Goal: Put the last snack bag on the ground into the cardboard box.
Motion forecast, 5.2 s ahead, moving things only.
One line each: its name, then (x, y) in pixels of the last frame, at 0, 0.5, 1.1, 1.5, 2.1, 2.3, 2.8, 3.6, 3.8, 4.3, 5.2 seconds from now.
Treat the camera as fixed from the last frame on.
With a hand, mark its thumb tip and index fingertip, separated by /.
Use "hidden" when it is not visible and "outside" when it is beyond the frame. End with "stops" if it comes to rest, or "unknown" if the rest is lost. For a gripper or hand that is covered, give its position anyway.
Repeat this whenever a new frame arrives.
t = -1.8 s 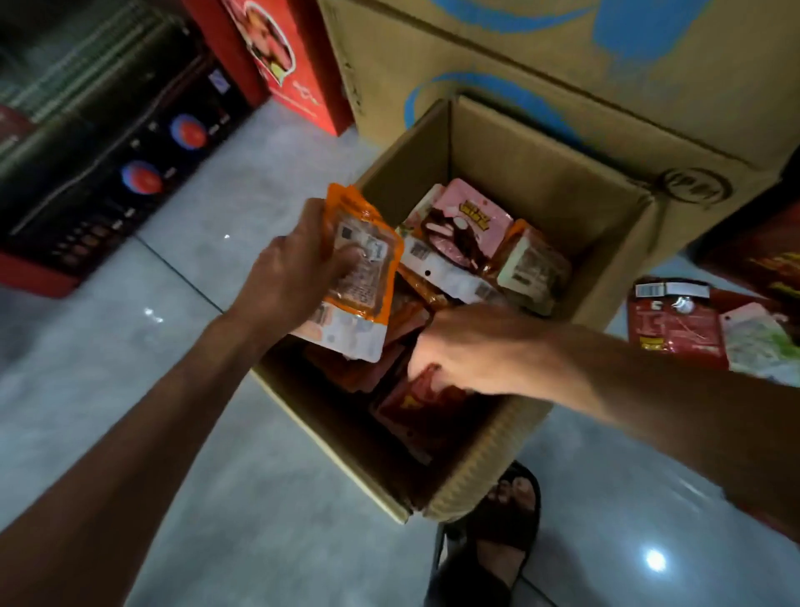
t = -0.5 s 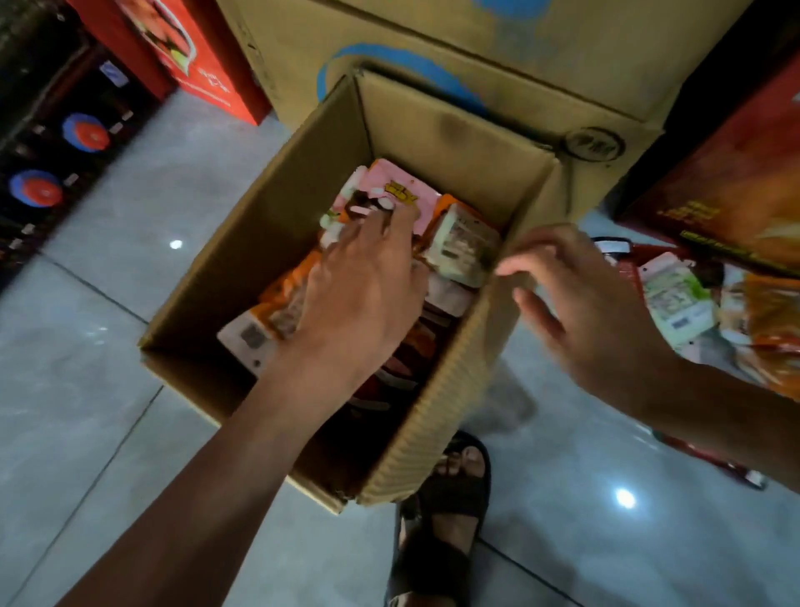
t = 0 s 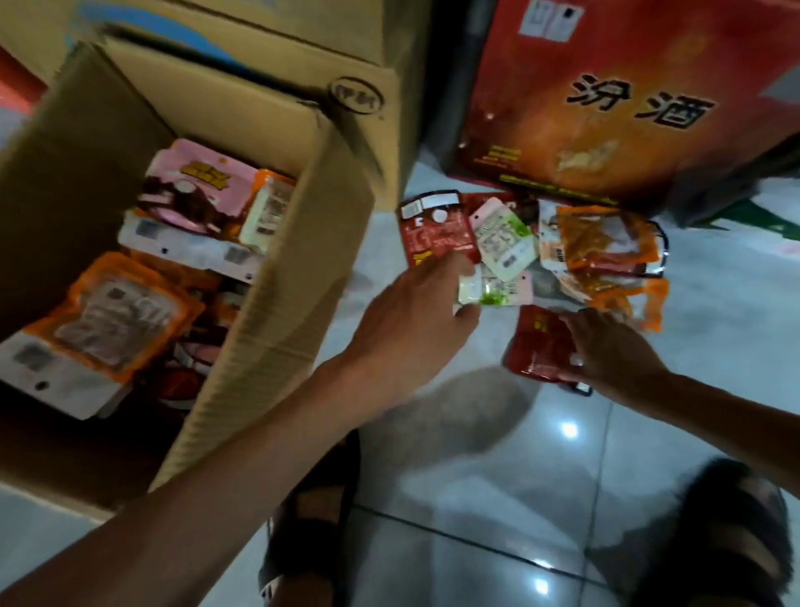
red chocolate snack pouch: (548, 348) (551, 335) (510, 332) (508, 333) (495, 310) (480, 316) (402, 229) outside outside hidden hidden
red chocolate snack pouch: (619, 263) (619, 263) (619, 263) (608, 270) (645, 221) (549, 279) (465, 259) (20, 188) (46, 185) (100, 182) (216, 187)
orange and white snack bag: (598, 238) (598, 238) (577, 240) (573, 245) (597, 153) (542, 194) (479, 187) (238, 193) (240, 206) (251, 233) (245, 240)
left hand: (476, 305)/(471, 273) (544, 342)/(520, 315) (511, 322)/(469, 264) (508, 325)/(510, 311) (473, 291)/(488, 279) (492, 267)/(503, 271) (461, 273)/(450, 234) (52, 185)/(34, 159) (70, 181)/(57, 160) (96, 166)/(34, 127) (185, 152)/(140, 110)
right hand: (556, 381)/(566, 319) (546, 341)/(539, 338) (592, 287)/(595, 221) (592, 267)/(589, 220) (632, 206)/(631, 190) (540, 266)/(536, 253) (511, 226)/(492, 228) (236, 160)/(246, 82) (233, 172)/(206, 127) (260, 247)/(267, 220) (250, 198)/(252, 195)

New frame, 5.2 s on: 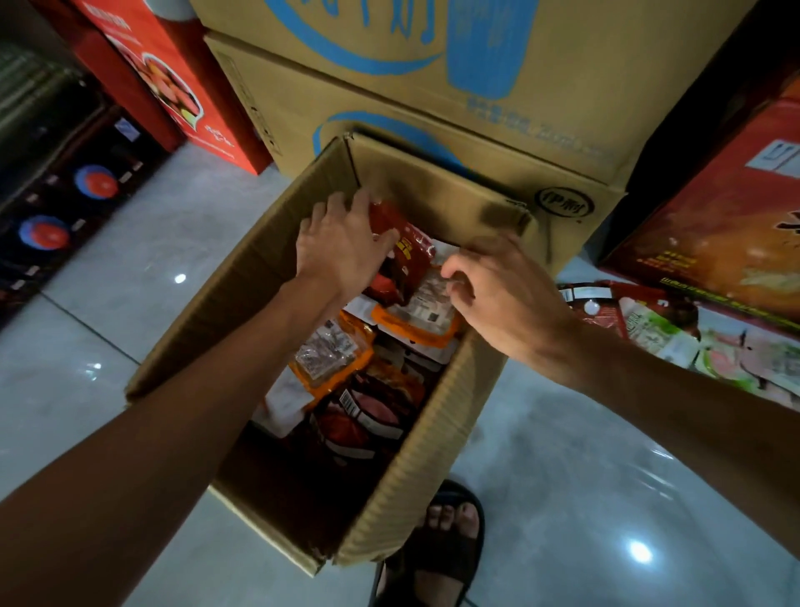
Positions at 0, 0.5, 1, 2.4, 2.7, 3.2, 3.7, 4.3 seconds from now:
red chocolate snack pouch: (594, 308) (594, 308) (592, 342) (610, 360) (584, 353) (581, 348) (574, 258) (257, 239)
pink and green guava snack pouch: (658, 332) (658, 332) (644, 327) (607, 406) (603, 414) (586, 409) (575, 333) (247, 297)
pink and green guava snack pouch: (642, 392) (642, 392) (642, 392) (642, 392) (642, 392) (624, 398) (635, 378) (345, 365)
left hand: (395, 229)/(364, 191) (646, 334)/(635, 289) (565, 337)/(630, 318) (633, 417)/(603, 381) (619, 413)/(600, 382) (608, 406)/(585, 377) (594, 316)/(578, 289) (265, 281)/(229, 261)
right hand: (450, 278)/(447, 274) (700, 446)/(701, 426) (638, 357)/(668, 317) (634, 423)/(613, 398) (625, 430)/(633, 448) (622, 414)/(627, 362) (627, 355)/(629, 339) (345, 356)/(317, 358)

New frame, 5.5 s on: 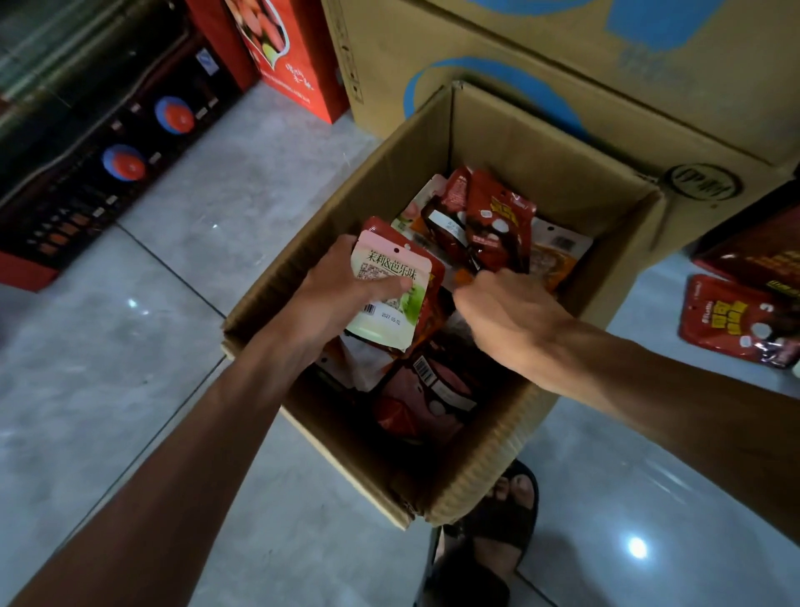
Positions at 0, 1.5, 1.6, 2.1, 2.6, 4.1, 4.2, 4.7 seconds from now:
red chocolate snack pouch: (425, 269) (397, 304) stops
red chocolate snack pouch: (738, 322) (738, 322) (738, 322) (726, 314) outside outside (795, 493) (772, 440)
pink and green guava snack pouches: outside outside outside outside outside outside outside (783, 419)
left hand: (411, 279)/(383, 252) (622, 279)/(608, 238) (713, 309)/(703, 268) (724, 383)/(716, 374) outside outside outside outside/(789, 430)
right hand: (471, 310)/(463, 307) (709, 322)/(709, 327) (757, 363)/(754, 343) (745, 327)/(754, 295) outside outside outside outside

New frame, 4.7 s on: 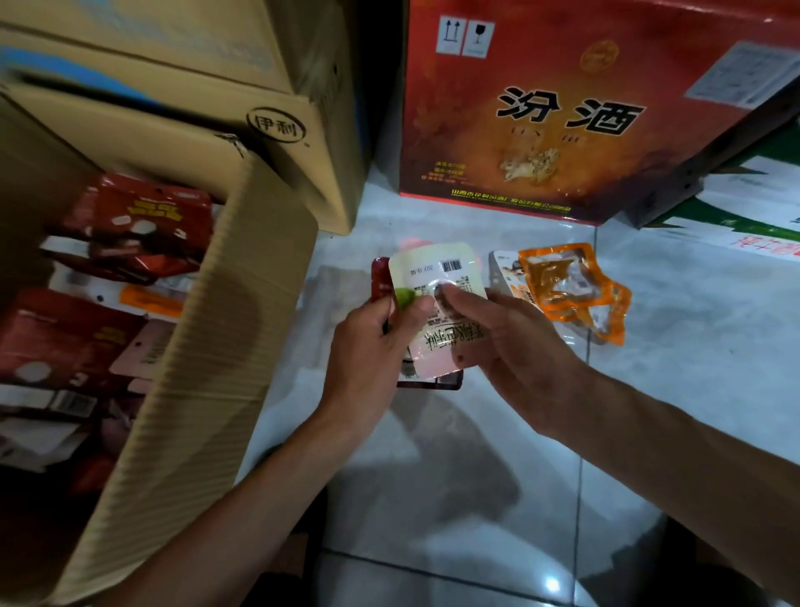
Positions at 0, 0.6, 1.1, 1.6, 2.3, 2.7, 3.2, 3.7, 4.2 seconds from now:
red chocolate snack pouch: (406, 338) outside outside outside outside stops
pink and green guava snack pouches: (440, 310) (136, 157) (136, 365) (137, 389) (138, 376) stops
orange and white snack bag: (552, 278) (552, 278) (552, 278) (552, 278) (552, 278) (552, 278) (544, 281) (534, 312) (407, 347)
orange and white snack bag: (604, 314) (604, 314) (604, 314) (604, 314) (604, 314) (604, 314) (617, 292) (510, 233) (355, 248)
left hand: (425, 298)/(428, 321) (8, 208)/(26, 224) outside outside outside (356, 311)/(367, 268) (466, 369)/(464, 349) (488, 317)/(463, 296) (370, 258)/(369, 247)
right hand: (445, 296)/(438, 288) (107, 131)/(99, 129) (117, 365)/(85, 360) (116, 349)/(82, 345) (90, 323)/(67, 329) (493, 339)/(463, 337) (554, 338)/(556, 272) (536, 315)/(523, 299) (394, 334)/(396, 315)

